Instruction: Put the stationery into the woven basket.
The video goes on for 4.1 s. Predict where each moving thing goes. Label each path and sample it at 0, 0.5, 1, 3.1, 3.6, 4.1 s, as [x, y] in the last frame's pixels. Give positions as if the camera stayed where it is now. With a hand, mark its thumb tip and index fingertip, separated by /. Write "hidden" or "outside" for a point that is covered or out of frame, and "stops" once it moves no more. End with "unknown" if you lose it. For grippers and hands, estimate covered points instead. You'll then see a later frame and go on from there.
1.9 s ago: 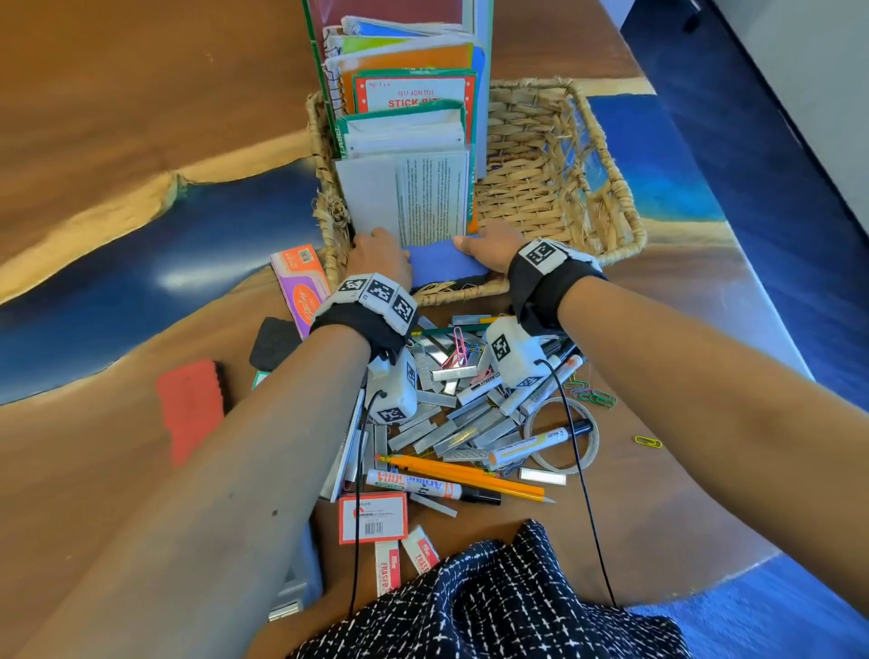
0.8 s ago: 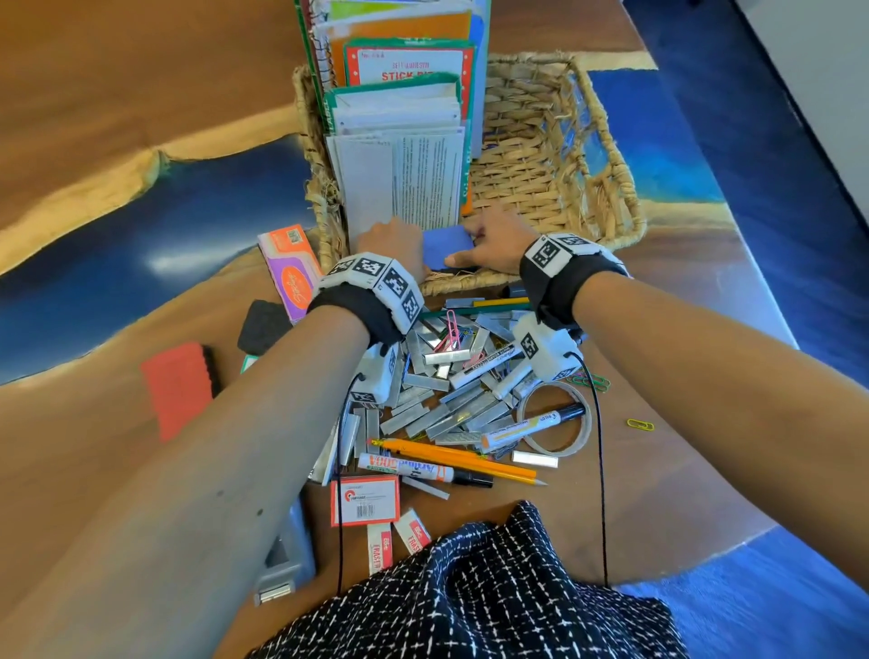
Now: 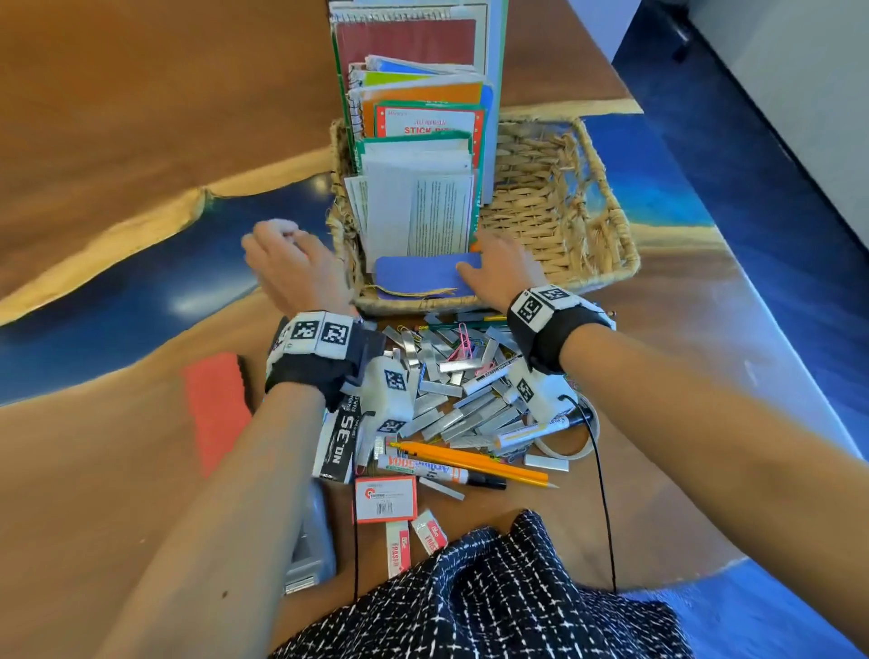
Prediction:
orange and purple box: [319, 280] [319, 266] [323, 167] [424, 272] [425, 272] [427, 288]
blue whiteboard eraser with black felt: hidden hidden hidden hidden [388, 363] [441, 254]
left hand: [294, 233]/[298, 225] [323, 284]/[303, 283] [285, 159]/[293, 159] unknown
right hand: [460, 261]/[475, 242] [473, 250]/[482, 262] [473, 250]/[474, 254] [458, 269]/[465, 251] [459, 271]/[463, 249] [482, 218]/[473, 261]

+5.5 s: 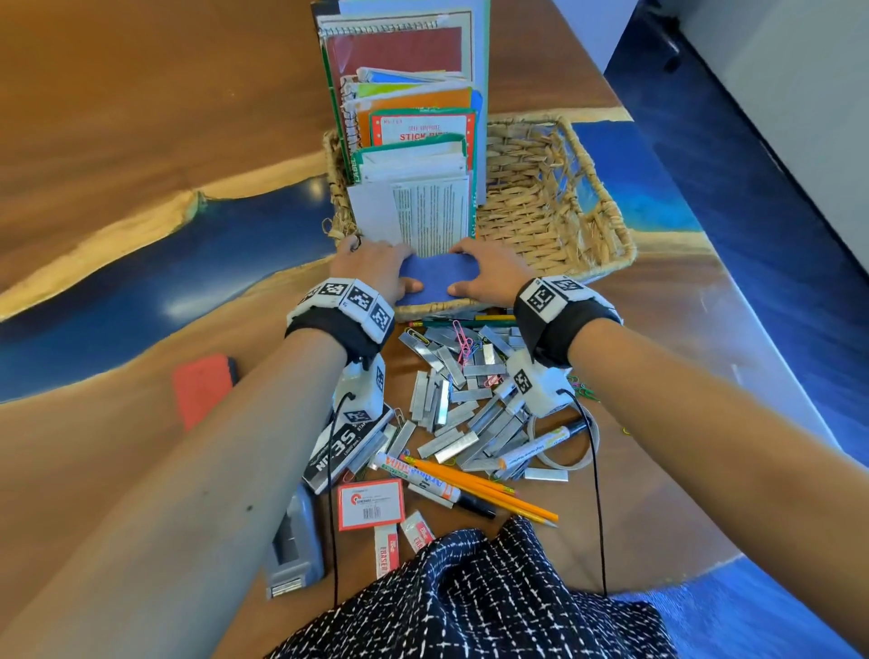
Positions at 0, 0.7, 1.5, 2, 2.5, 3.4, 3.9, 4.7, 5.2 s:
blue whiteboard eraser with black felt: [434, 276] [436, 273] [432, 264] [422, 264] [421, 265] [456, 281] hidden hidden hidden
red whiteboard eraser: [204, 390] [204, 390] [204, 390] [204, 390] [206, 386] [449, 247] [433, 267] [441, 270] [446, 269]
black No. 35 staple box: [346, 446] [346, 446] [346, 446] [346, 446] [346, 446] [346, 446] [346, 446] [384, 433] [407, 425]
left hand: [421, 275]/[408, 258] [409, 247]/[391, 280] [412, 235]/[402, 244] [250, 308]/[208, 290] [244, 338]/[180, 333] [455, 269]/[429, 198] [422, 279]/[403, 232] [401, 397]/[364, 381] [421, 363]/[415, 370]
right hand: [446, 287]/[449, 253] [434, 255]/[459, 257] [441, 241]/[475, 237] [452, 259]/[473, 247] [451, 274]/[467, 265] [472, 234]/[476, 223] [467, 254]/[475, 244] [500, 295]/[495, 276] [498, 318]/[492, 296]

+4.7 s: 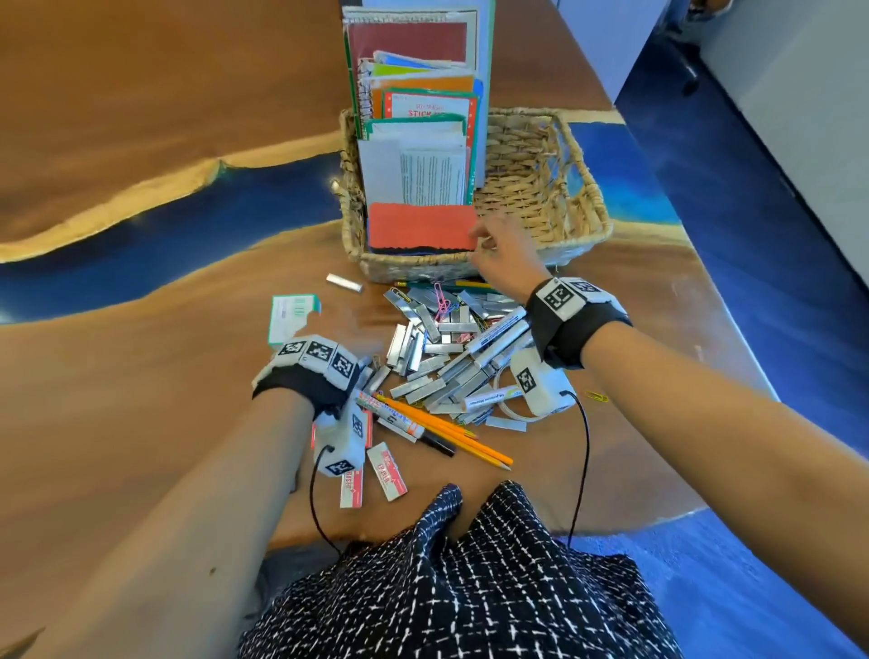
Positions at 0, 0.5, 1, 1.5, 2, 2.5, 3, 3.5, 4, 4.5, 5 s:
black No. 35 staple box: [353, 354] [374, 346] [414, 184] [424, 178] [423, 195] stops
green and white small box: [292, 318] [292, 318] [292, 318] [292, 318] [292, 318] [292, 318] [297, 293] [299, 223] [386, 138] [379, 149] [373, 160]
left hand: [379, 342]/[348, 328] [397, 308]/[392, 316] [379, 131]/[370, 147] [378, 163]/[381, 165] [421, 202]/[400, 188] [382, 188]/[365, 176] [318, 309]/[284, 291] [328, 223]/[286, 192] [409, 138]/[401, 139] [416, 154]/[367, 134] [400, 162]/[362, 158]
right hand: [472, 252]/[469, 237] [467, 271]/[465, 254] [458, 194]/[453, 206] [458, 185]/[446, 166] [439, 205]/[448, 180] [442, 205]/[464, 177] [451, 242]/[465, 207] [457, 247]/[466, 216] [454, 226]/[457, 205] [427, 240]/[438, 202] [432, 247]/[437, 201]

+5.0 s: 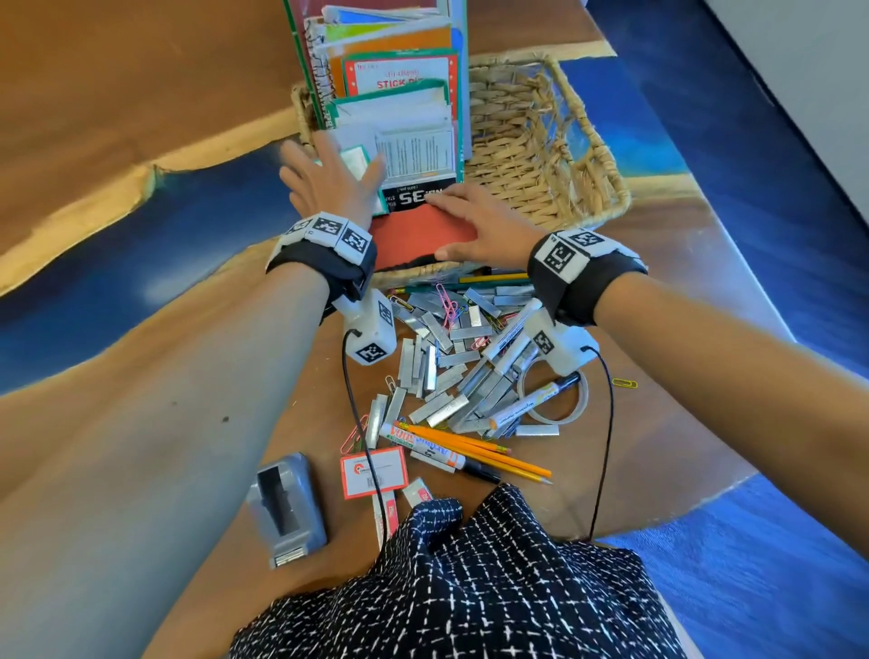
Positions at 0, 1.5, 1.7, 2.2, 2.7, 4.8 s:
green and white small box: [360, 177] [341, 188] [343, 183] [361, 174] [365, 174] [341, 183]
red and white small box: [373, 472] [417, 343] [446, 225] [424, 183] stops
gray plastic tape dispenser: [288, 511] [288, 511] [288, 511] [288, 511] [288, 511] [332, 445]
left hand: [380, 154]/[331, 151] [330, 220]/[307, 200] [355, 210]/[294, 156] [398, 211]/[336, 146] [414, 194]/[346, 151] [329, 407]/[316, 431]
right hand: [433, 252]/[428, 194] [421, 366]/[419, 329] [445, 252]/[453, 213] [436, 177]/[423, 155] [432, 171]/[446, 159] [449, 285]/[443, 240]

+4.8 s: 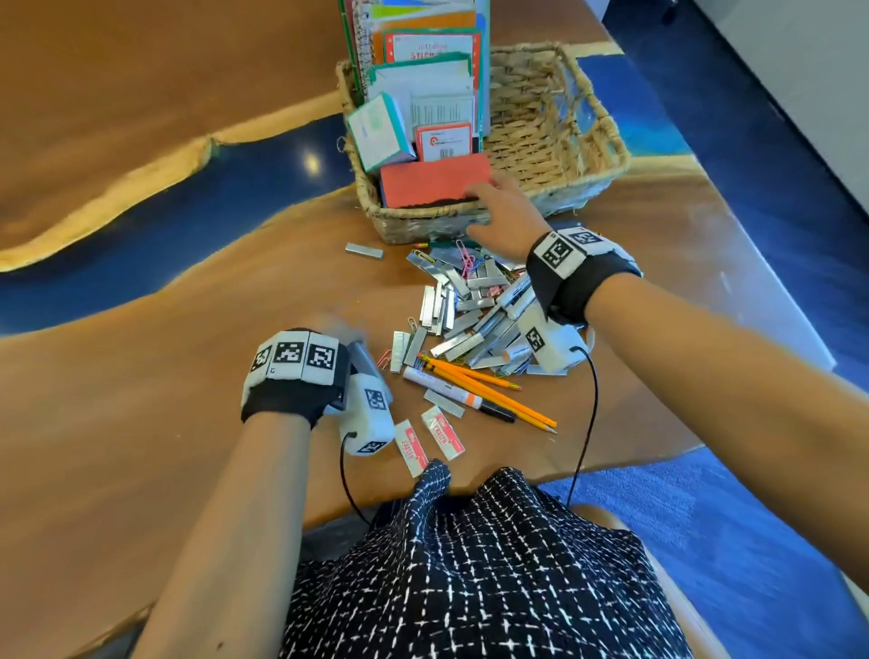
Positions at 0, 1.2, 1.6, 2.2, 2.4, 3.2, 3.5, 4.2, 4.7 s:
green and white small box: [380, 132] [387, 126] [389, 126] [397, 132] [397, 133] [384, 130] [375, 130] [399, 129] [407, 127]
gray plastic tape dispenser: [361, 367] [458, 148] [476, 98] [448, 100] [444, 100] stops
left hand: [360, 335]/[348, 354] [377, 100]/[367, 99] [409, 138]/[377, 105] [427, 146]/[380, 110] [430, 141]/[377, 111] [420, 139]/[357, 112] [416, 137]/[342, 106] [428, 149]/[385, 124] [441, 148]/[392, 116]
right hand: [470, 225]/[466, 190] [466, 155]/[472, 142] [487, 103]/[487, 84] [467, 101]/[458, 74] [473, 102]/[462, 82] [470, 103]/[475, 112] [464, 110]/[466, 125] [477, 95]/[489, 101] [460, 100]/[469, 106]

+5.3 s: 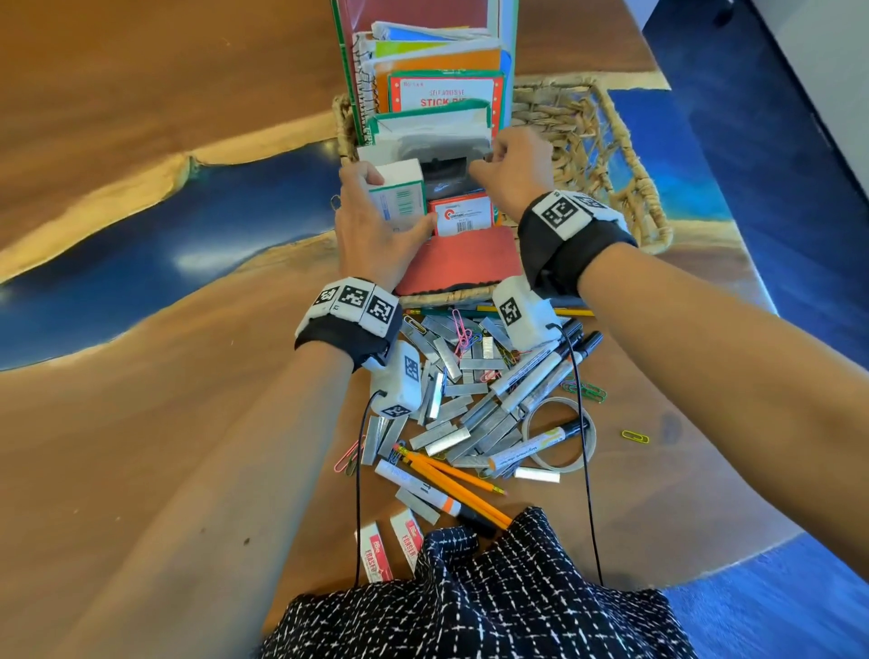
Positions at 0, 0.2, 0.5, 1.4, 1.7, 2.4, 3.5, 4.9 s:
white marker with black cap: [521, 370] [521, 370] [521, 370] [521, 370] [521, 370] hidden [574, 165] [591, 224]
left hand: [435, 215]/[378, 184] [428, 214]/[368, 170] [421, 200]/[341, 180] [452, 194]/[354, 155] [435, 222]/[338, 169] [478, 262]/[460, 214] [545, 210]/[524, 180] [533, 235]/[506, 229]
right hand: [481, 165]/[505, 164] [486, 163]/[511, 163] [491, 165]/[511, 167] [484, 154]/[483, 164] [504, 183]/[499, 202] [529, 363]/[501, 359] [579, 164]/[585, 186] [552, 380]/[534, 371]

